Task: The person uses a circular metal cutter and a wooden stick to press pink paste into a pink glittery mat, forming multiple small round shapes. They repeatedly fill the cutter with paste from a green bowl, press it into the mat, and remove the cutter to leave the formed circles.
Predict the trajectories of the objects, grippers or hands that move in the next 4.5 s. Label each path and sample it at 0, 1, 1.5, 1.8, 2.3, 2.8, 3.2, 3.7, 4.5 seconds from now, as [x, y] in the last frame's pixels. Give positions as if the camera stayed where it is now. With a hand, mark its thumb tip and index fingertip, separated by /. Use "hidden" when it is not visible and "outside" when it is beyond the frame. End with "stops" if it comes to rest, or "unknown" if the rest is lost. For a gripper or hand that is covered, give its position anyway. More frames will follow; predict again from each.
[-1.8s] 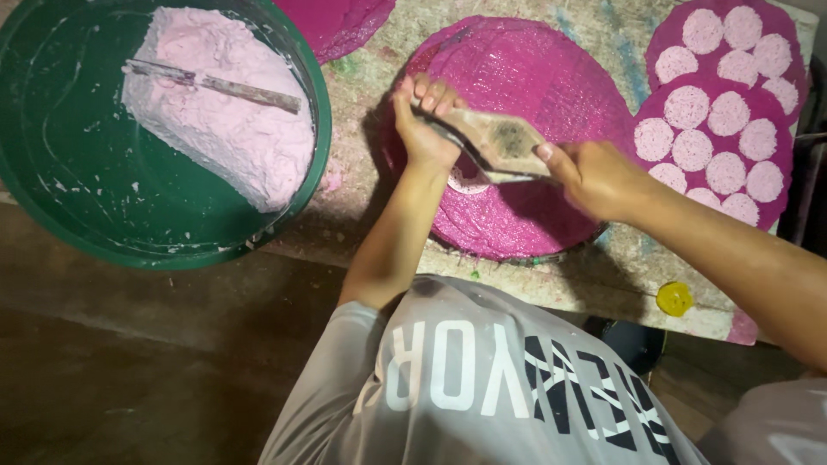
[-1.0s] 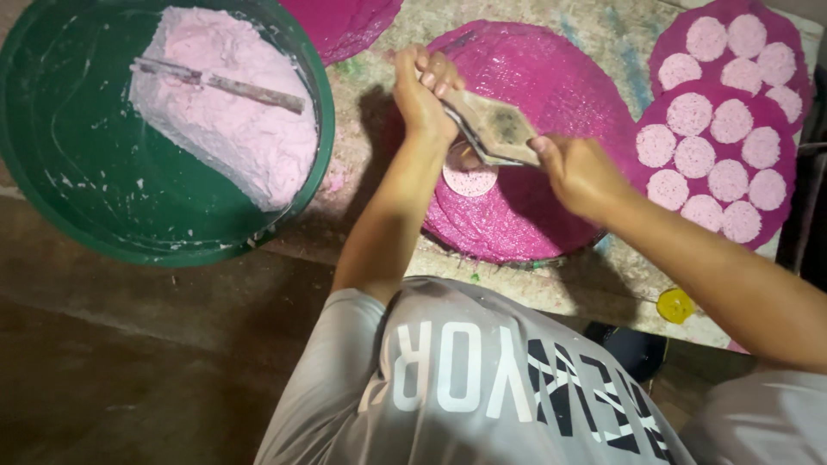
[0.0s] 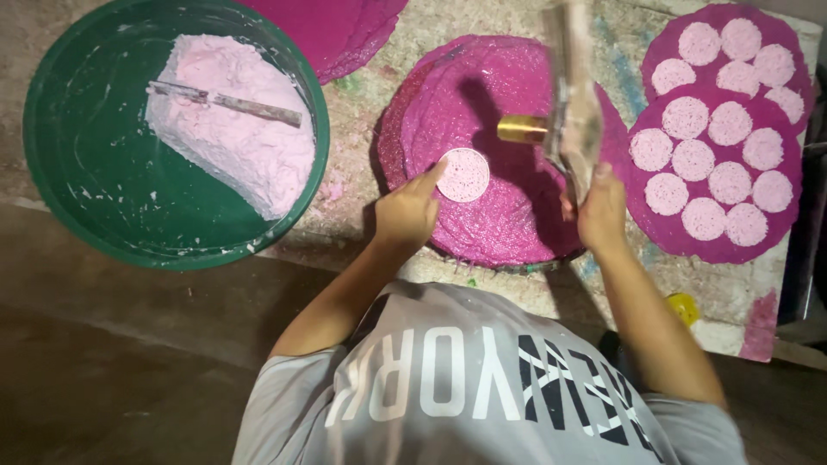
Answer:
wooden dough press with brass nozzle: [569, 127] [632, 154] [500, 372] [492, 365] [325, 206] [184, 199] [179, 184] [143, 164] [48, 156]
thin white ring mold: [463, 174] [461, 130] [461, 108] stops
wooden spatula stick: [226, 102] [226, 102] [226, 102] [226, 102] [226, 102] [226, 102] [226, 102] [226, 102] [228, 70]
pink dough disc: [463, 174] [463, 174] [463, 174] [463, 174] [463, 174] [463, 174] [437, 164] [443, 168] hidden
left hand: [433, 199]/[442, 157] [526, 181]/[534, 78] [499, 348]/[521, 338] [404, 328]/[413, 315] [352, 264]/[357, 257] [229, 251]/[239, 244] [211, 231]/[223, 222] [179, 184]/[169, 158] [104, 161]/[61, 147]
right hand: [606, 165]/[567, 191] [640, 218]/[608, 216] [576, 366]/[576, 315] [599, 372]/[601, 340] [467, 114]/[457, 89] [453, 123]/[460, 111] [435, 175]/[462, 140] [454, 165]/[456, 154] [239, 84]/[227, 64]

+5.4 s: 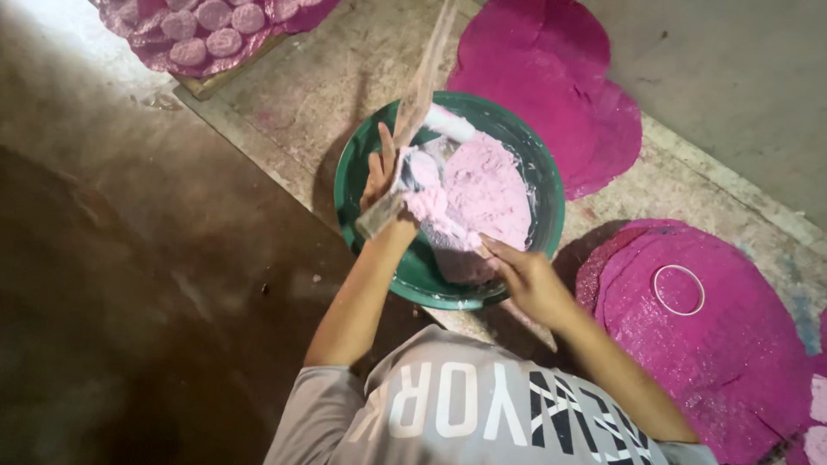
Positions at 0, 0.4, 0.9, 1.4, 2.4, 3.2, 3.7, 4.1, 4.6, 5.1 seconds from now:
wooden dough press with brass nozzle: [407, 161] [416, 160] [443, 168] [448, 222] [425, 182] [392, 161] [387, 166] [397, 159] [403, 156] [447, 189]
wooden spatula stick: [488, 265] [476, 241] [517, 230] [468, 245] [466, 208] [477, 196] [472, 208] [468, 240] [462, 230] [515, 229]
left hand: [428, 167]/[392, 121] [437, 174]/[386, 118] [431, 189]/[417, 131] [472, 245]/[454, 179] [449, 208]/[425, 163] [418, 201]/[416, 194] [414, 188]/[388, 150] [422, 181]/[410, 147] [427, 177]/[405, 138] [451, 204]/[432, 145]
right hand: [498, 262]/[487, 238] [486, 257]/[481, 232] [537, 237]/[523, 227] [502, 256]/[482, 231] [490, 234]/[481, 255] [501, 247]/[501, 257] [504, 243]/[499, 227] [494, 262]/[480, 238] [487, 253]/[475, 231] [540, 237]/[529, 232]

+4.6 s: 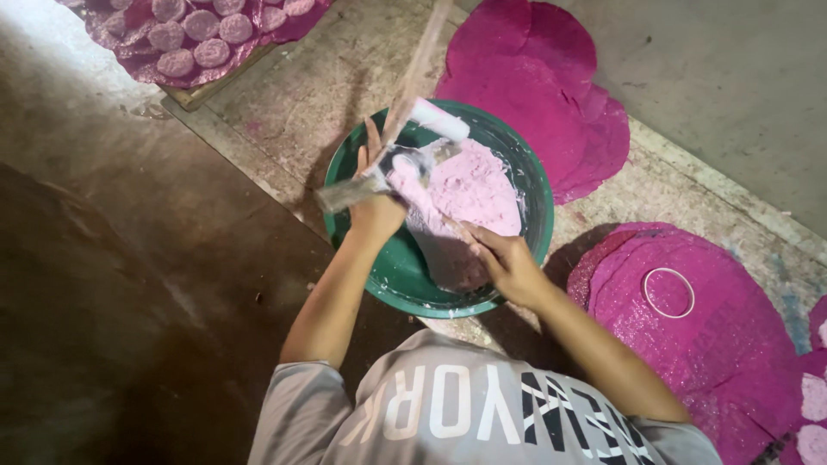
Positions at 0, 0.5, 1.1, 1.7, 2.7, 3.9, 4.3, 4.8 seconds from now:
wooden dough press with brass nozzle: [393, 155] [437, 186] [417, 206] [421, 182] [668, 346] [661, 367] [698, 322] [677, 312]
wooden spatula stick: [455, 227] [505, 224] [480, 216] [486, 226] stops
left hand: [417, 175]/[395, 137] [442, 201]/[421, 144] [432, 222]/[425, 171] [427, 222]/[437, 215] [655, 373]/[645, 353] [640, 236]/[695, 244] [629, 227]/[644, 232] [598, 230]/[614, 237]
right hand: [479, 248]/[467, 227] [529, 228]/[519, 226] [526, 230]/[520, 219] [518, 215]/[525, 143] [726, 405]/[742, 334] [743, 411]/[668, 410] [750, 364]/[708, 399] [717, 345]/[701, 392]

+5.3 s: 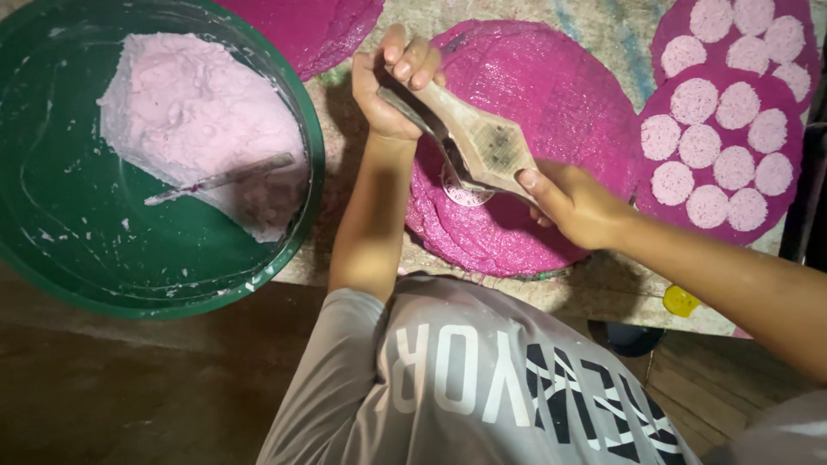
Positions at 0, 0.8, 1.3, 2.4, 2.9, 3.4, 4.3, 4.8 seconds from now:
wooden dough press with brass nozzle: [483, 146] [504, 134] [620, 146] [529, 126] [482, 101] [485, 77] [505, 60] [561, 35]
thin white ring mold: [468, 180] [468, 180] [474, 184] [479, 122] [479, 122] [479, 122] [479, 122] [482, 115]
left hand: [356, 55]/[389, 65] [403, 47]/[419, 54] [465, 215]/[468, 129] [409, 14]/[465, 29] [352, 26]/[391, 51] outside/[394, 17] outside [456, 78]/[442, 47]
right hand: [528, 173]/[522, 190] [542, 161]/[543, 190] [654, 227]/[588, 202] [583, 138]/[561, 189] [529, 109]/[544, 158] [527, 91]/[536, 118] [558, 72]/[560, 106] [598, 69]/[569, 105]

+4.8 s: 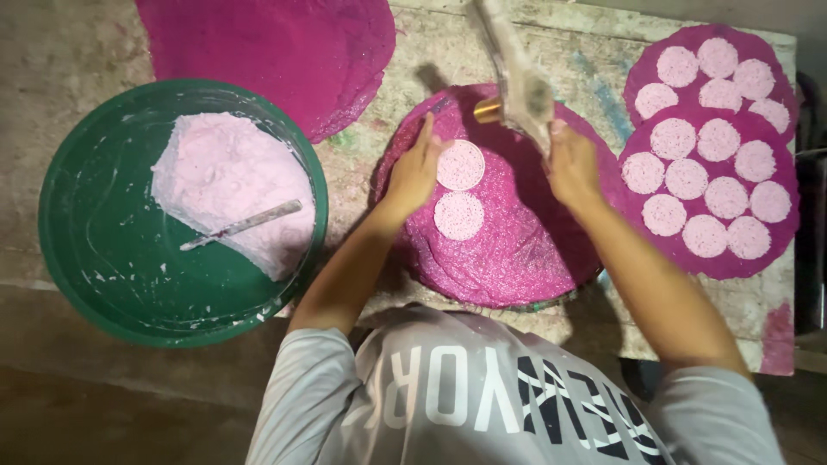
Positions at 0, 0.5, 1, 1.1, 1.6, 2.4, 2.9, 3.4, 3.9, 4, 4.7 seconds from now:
wooden dough press with brass nozzle: [523, 97] [618, 153] [667, 167] [594, 182] [465, 456] [46, 289] [80, 282] [83, 283] [102, 272] [157, 252] [144, 238]
thin white ring mold: [459, 165] [457, 162] [474, 110] stops
wooden spatula stick: [242, 225] [242, 225] [242, 225] [242, 225] [242, 225] [228, 210] [157, 149] [233, 173] [228, 202] [190, 209] [52, 254]
left hand: [438, 138]/[427, 115] [474, 187]/[435, 121] [562, 189]/[584, 68] [538, 233]/[526, 209] [432, 463]/[443, 426] [83, 281]/[46, 265] [118, 268]/[51, 270] [131, 276]/[77, 274] [135, 271]/[71, 245] [181, 256]/[139, 225] [170, 247]/[143, 222]
right hand: [558, 121]/[541, 153] [635, 212]/[586, 219] [643, 244]/[611, 228] [609, 277]/[609, 249] outside/[528, 408] [232, 198]/[215, 177] [180, 134]/[149, 142] [284, 186]/[245, 192] [220, 198]/[235, 197] [196, 212]/[208, 202] [95, 254]/[76, 238]

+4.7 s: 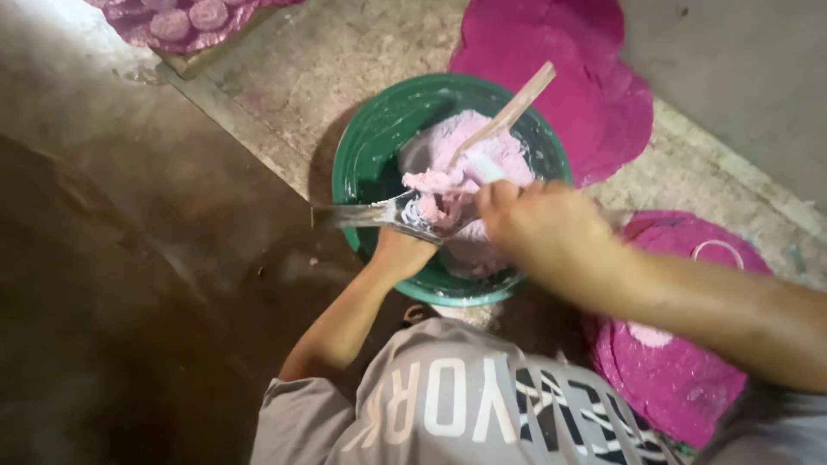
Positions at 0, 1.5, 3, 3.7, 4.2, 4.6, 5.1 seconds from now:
wooden dough press with brass nozzle: [433, 200] [402, 143] [619, 367] [753, 430] [822, 441] [798, 441] outside
wooden spatula stick: [465, 190] [453, 225] [501, 188] stops
round tray with stacked glittery pink mats: [698, 325] [698, 325] [698, 325] [615, 301] [662, 360] [681, 363] [662, 342]
left hand: [447, 219]/[439, 189] [420, 140]/[387, 97] [595, 384]/[613, 360] [597, 207]/[587, 209] [561, 291]/[569, 294] [598, 303]/[593, 292] [572, 328]/[567, 303]
right hand: [509, 212]/[504, 193] [470, 240]/[455, 217] [665, 421]/[686, 395] outside/[718, 451] outside/[746, 444] outside/[740, 454] outside/[776, 442]

